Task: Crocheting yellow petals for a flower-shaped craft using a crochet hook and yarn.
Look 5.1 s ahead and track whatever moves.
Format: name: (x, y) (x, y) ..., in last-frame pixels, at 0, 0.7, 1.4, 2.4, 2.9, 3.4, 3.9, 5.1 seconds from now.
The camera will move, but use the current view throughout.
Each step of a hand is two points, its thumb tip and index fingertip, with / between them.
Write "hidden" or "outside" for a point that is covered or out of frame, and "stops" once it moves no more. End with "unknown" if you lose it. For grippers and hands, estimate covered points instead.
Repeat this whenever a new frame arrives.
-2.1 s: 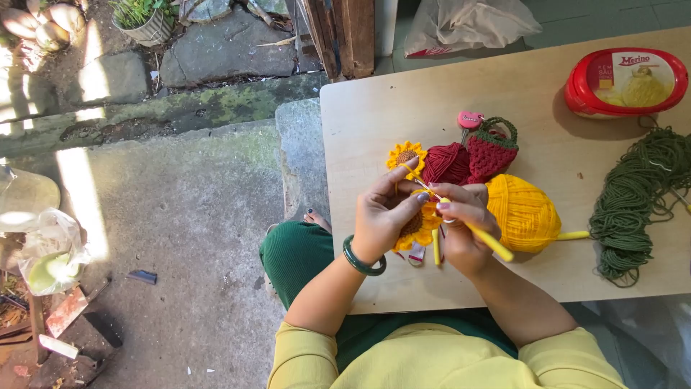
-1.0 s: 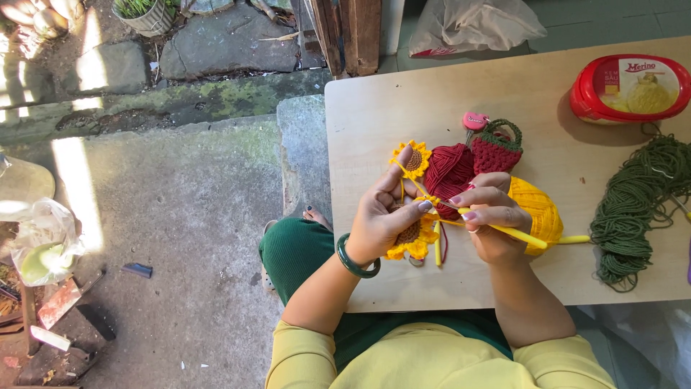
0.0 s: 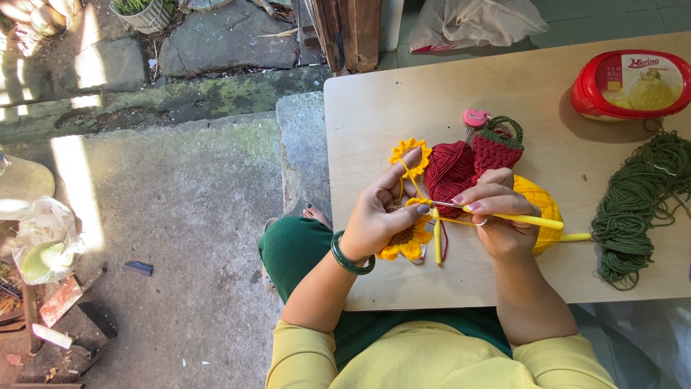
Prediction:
yellow-handled crochet hook: (499, 214) (496, 220) (493, 202) (504, 178) (488, 179) (492, 180) (480, 219) (501, 191)
unfinished crocheted sunflower: (405, 232) (401, 229) (416, 232) (452, 209) (435, 218) (447, 212) (450, 213) (436, 224)
left hand: (424, 207)/(414, 152) (424, 213)/(432, 163) (436, 208)/(426, 161) (416, 176)/(405, 187) (418, 195)/(415, 188) (449, 213)/(446, 180) (449, 207)/(441, 177) (437, 216)/(439, 167)
right hand: (478, 219)/(469, 215) (470, 223)/(463, 224) (472, 203)/(462, 200) (495, 180)/(481, 180) (480, 181)/(469, 179) (485, 183)/(472, 179) (459, 208)/(450, 209) (490, 195)/(480, 193)

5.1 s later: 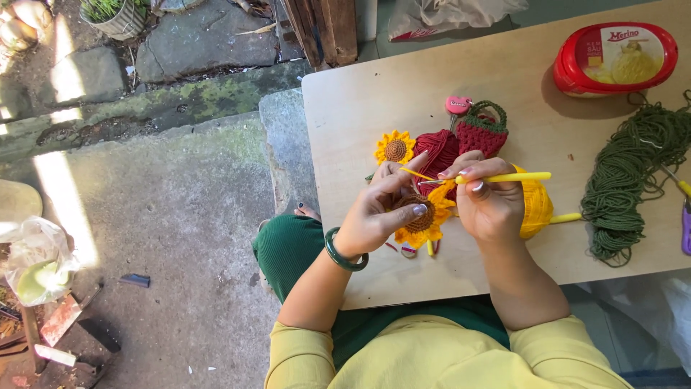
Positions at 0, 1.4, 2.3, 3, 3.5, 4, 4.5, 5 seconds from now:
yellow-handled crochet hook: (486, 178) (501, 197) (492, 208) (485, 234) (489, 217) (496, 218) (492, 227) (484, 234)
left hand: (423, 208)/(421, 158) (412, 197)/(421, 159) (408, 194)/(418, 176) (433, 213)/(425, 179) (419, 205)/(412, 174) (405, 206)/(407, 175) (405, 202)/(406, 176) (401, 202)/(405, 182)
right hand: (475, 183)/(465, 182) (474, 206)/(462, 203) (465, 213)/(458, 206) (453, 228)/(452, 224) (466, 221)/(464, 220) (469, 225)/(468, 223) (457, 228)/(459, 226) (447, 230)/(448, 227)

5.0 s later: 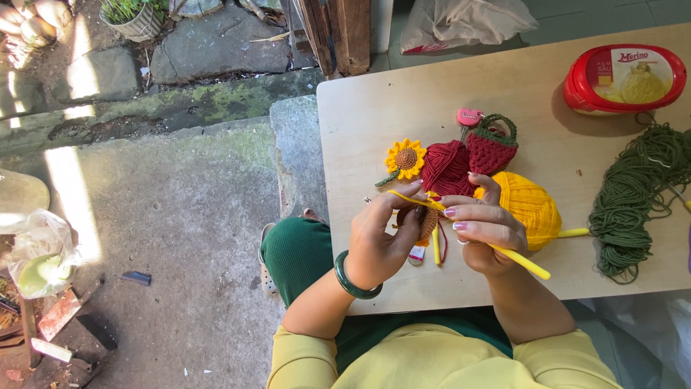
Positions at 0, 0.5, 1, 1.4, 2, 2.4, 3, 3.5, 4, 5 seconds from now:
yellow-handled crochet hook: (493, 243) (473, 255) (466, 252) (472, 246) (477, 245) (472, 241) (465, 241) (493, 193) (489, 208) (486, 211)
unfinished crocheted sunflower: (425, 219) (421, 209) (430, 206) (437, 214) (424, 230) (408, 211) (409, 211) (413, 210) (419, 219) (419, 219)
left hand: (413, 208)/(418, 188) (426, 210)/(422, 189) (416, 208)/(424, 184) (444, 226)/(420, 165) (417, 225)/(416, 163) (407, 200)/(404, 160) (410, 200)/(410, 184) (410, 197)/(413, 184) (433, 217)/(431, 179) (431, 213)/(425, 174)
right hand: (457, 237)/(458, 235) (444, 228)/(440, 232) (439, 231)/(431, 233) (447, 234)/(446, 235) (449, 245)/(444, 240) (447, 233)/(437, 228) (439, 228)/(428, 227) (474, 195)/(467, 194) (474, 211)/(466, 208) (474, 214)/(468, 212)

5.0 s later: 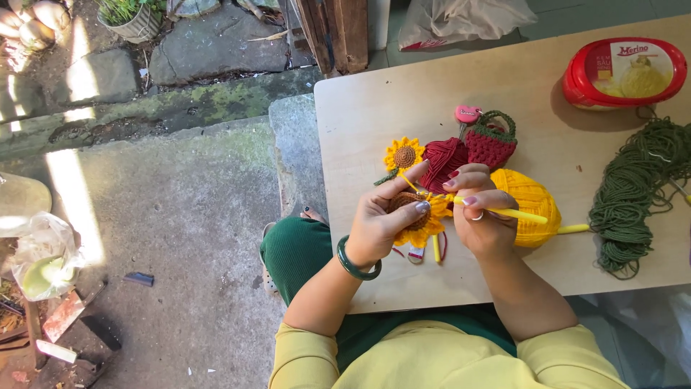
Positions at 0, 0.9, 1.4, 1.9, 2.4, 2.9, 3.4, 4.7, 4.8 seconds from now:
yellow-handled crochet hook: (484, 207) (487, 203) (493, 210) (479, 210) (471, 232) (491, 219) (496, 212) (468, 233) (465, 236)
unfinished crocheted sunflower: (417, 217) (409, 226) (409, 229) (414, 227) (426, 227) (418, 230) (410, 232) (419, 229) (423, 232)
left hand: (429, 211)/(422, 171) (419, 222)/(425, 185) (418, 230)/(429, 193) (424, 220)/(433, 185) (444, 211)/(439, 189) (432, 221)/(428, 203) (426, 223)/(425, 208) (426, 205)/(425, 188) (433, 207)/(433, 198)
right hand: (472, 211)/(466, 209) (481, 208)/(472, 206) (481, 217)/(474, 220) (463, 215)/(452, 210) (448, 226)/(443, 222) (475, 227)/(466, 221) (481, 218)/(472, 216) (442, 224)/(439, 224) (446, 228)/(441, 228)

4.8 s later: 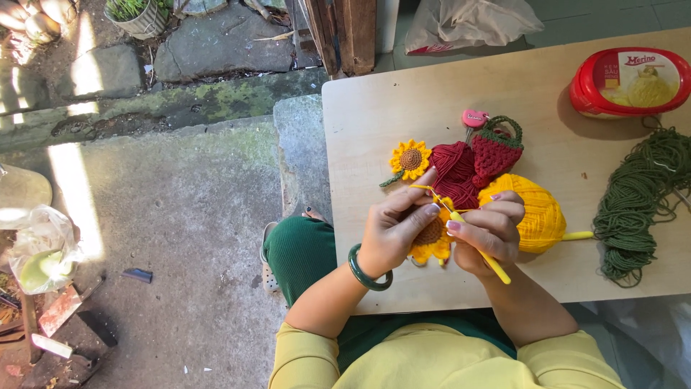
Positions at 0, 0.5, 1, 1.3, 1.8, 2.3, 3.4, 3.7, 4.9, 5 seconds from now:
yellow-handled crochet hook: (472, 240) (495, 220) (502, 218) (502, 213) (504, 218) (504, 213) (493, 192) (479, 215) (494, 188) (496, 188)
unfinished crocheted sunflower: (430, 234) (421, 237) (413, 241) (414, 240) (411, 244) (414, 239) (430, 224) (449, 215) (447, 224) (447, 224)
left hand: (441, 209)/(441, 200) (433, 217)/(432, 207) (428, 221)/(431, 211) (432, 226)/(436, 210) (431, 233)/(441, 212) (434, 231)/(443, 209) (440, 221)/(444, 197) (448, 205)/(443, 174) (440, 217)/(445, 177) (441, 219)/(447, 179)
right hand: (452, 231)/(448, 230) (479, 224)/(473, 220) (486, 225)/(480, 222) (488, 219)/(477, 215) (484, 227)/(474, 222) (491, 220)/(476, 218) (485, 198)/(476, 198) (458, 202)/(451, 204) (484, 189)/(474, 190) (482, 188)/(472, 191)

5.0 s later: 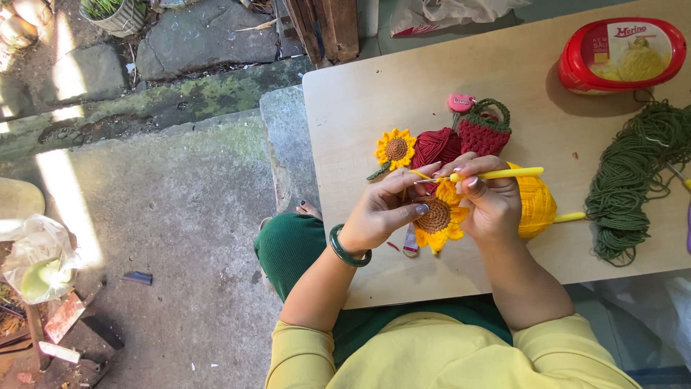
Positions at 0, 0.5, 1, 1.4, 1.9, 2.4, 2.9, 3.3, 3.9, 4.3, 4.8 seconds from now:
yellow-handled crochet hook: (482, 175) (486, 177) (497, 187) (500, 195) (500, 194) (495, 208) (499, 195) (501, 212) (493, 195) (489, 186) (491, 219)
unfinished crocheted sunflower: (434, 215) (429, 218) (424, 212) (418, 212) (420, 210) (423, 200) (422, 213) (419, 214) (415, 219) (413, 215) (413, 213)
left hand: (428, 209)/(432, 169) (430, 205)/(431, 186) (415, 201)/(427, 187) (417, 202)/(426, 191) (414, 198)/(422, 188) (424, 201)/(425, 181) (419, 204)/(421, 181) (407, 205)/(417, 188) (413, 206)/(415, 191) (417, 204)/(420, 186) (408, 205)/(411, 187)
right hand: (468, 177)/(458, 180) (473, 183)/(462, 184) (474, 194)/(465, 198) (474, 202)/(464, 205) (476, 198)/(466, 202) (461, 207)/(456, 208) (487, 209)/(478, 207) (474, 222)/(469, 219) (487, 205)/(478, 201) (486, 196)/(479, 193) (465, 227)/(462, 219)

